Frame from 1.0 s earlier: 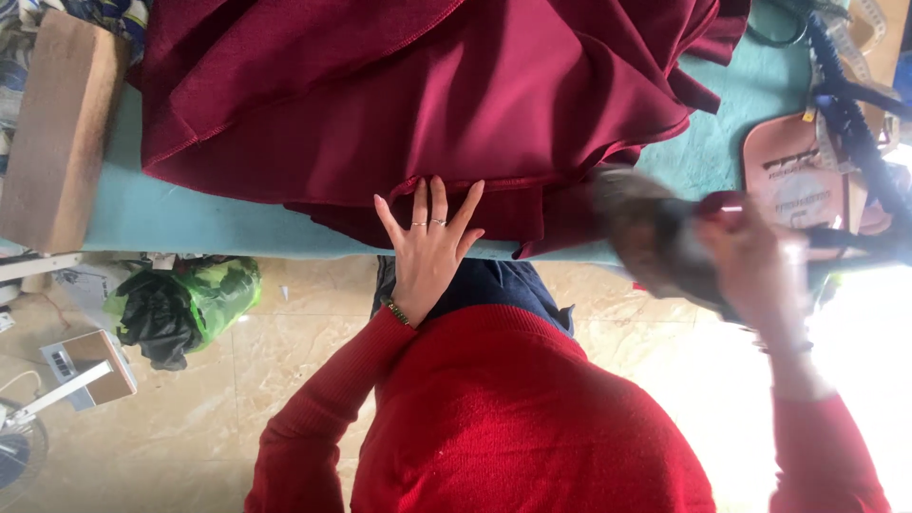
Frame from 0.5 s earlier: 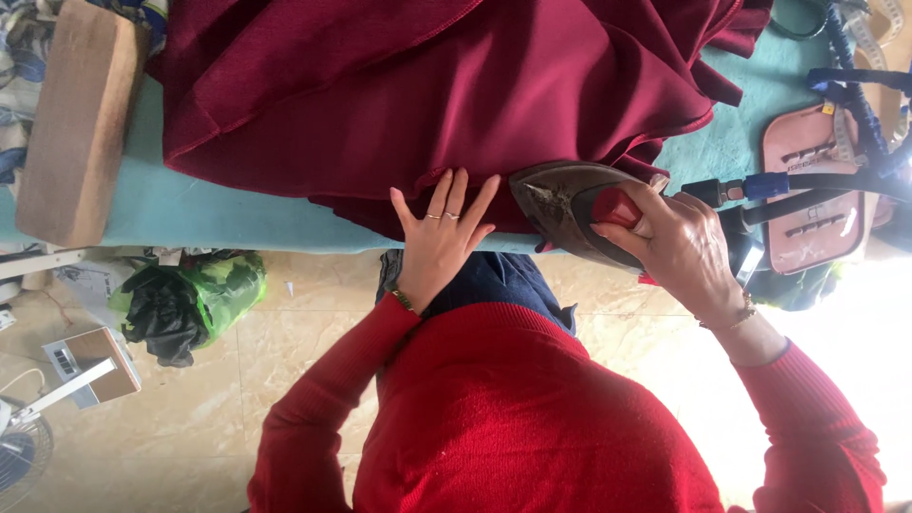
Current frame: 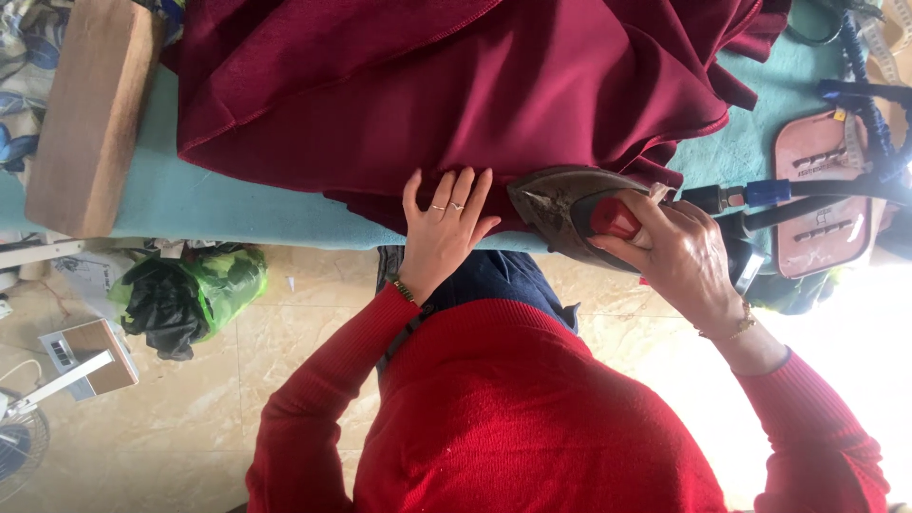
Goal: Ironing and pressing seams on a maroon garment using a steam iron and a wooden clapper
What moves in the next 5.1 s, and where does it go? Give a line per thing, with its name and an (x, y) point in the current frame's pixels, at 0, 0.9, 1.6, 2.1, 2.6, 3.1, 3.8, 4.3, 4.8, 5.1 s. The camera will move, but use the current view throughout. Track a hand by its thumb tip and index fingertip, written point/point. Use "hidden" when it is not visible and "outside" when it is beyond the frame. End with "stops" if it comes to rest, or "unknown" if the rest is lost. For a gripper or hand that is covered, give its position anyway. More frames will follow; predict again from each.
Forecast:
steam iron with red handle: (616, 222) (605, 218) (608, 221) (586, 220) (552, 216) (595, 226) (700, 265) (871, 221) (883, 204) (871, 200)
wooden clapper block: (94, 117) (94, 117) (94, 117) (94, 117) (94, 117) (104, 92) (43, 101) (550, 209) (557, 188) (519, 158)
left hand: (501, 213)/(491, 171) (359, 169)/(315, 143) (341, 133)/(334, 131) (431, 214)/(430, 163) (114, 290)/(111, 299) (120, 112)/(18, 55) (68, 122)/(37, 145) (568, 238)/(611, 188) (580, 225)/(625, 171) (565, 194)/(571, 122)
right hand: (598, 239)/(623, 198) (579, 233)/(605, 192) (585, 232)/(606, 195) (560, 232)/(580, 194) (512, 225)/(546, 191) (564, 236)/(598, 195) (711, 253)/(710, 235) outside/(901, 167) outside (809, 167)/(794, 153)

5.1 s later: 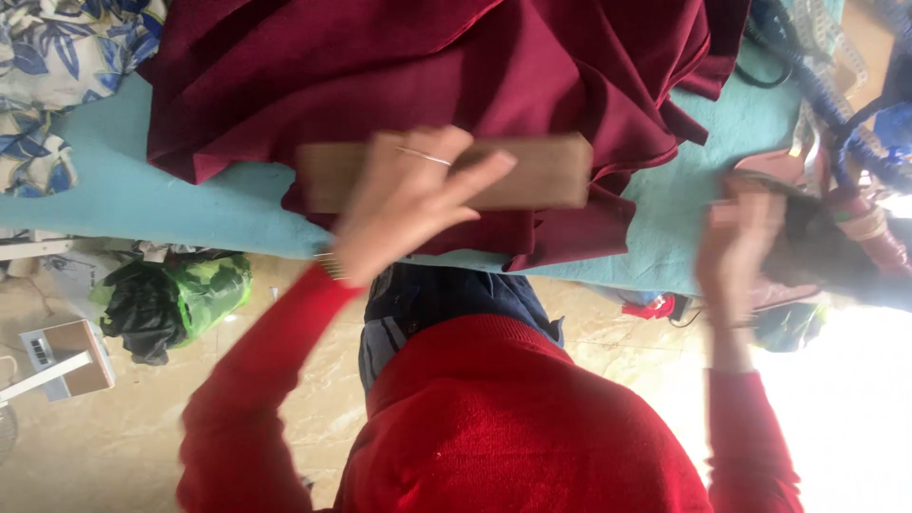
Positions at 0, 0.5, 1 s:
wooden clapper block: (445, 174) outside outside
left hand: (487, 211)/(485, 142) (42, 121)/outside (57, 108)/outside
right hand: (734, 198)/(722, 185) (561, 202)/(549, 200) (579, 171)/(583, 187)

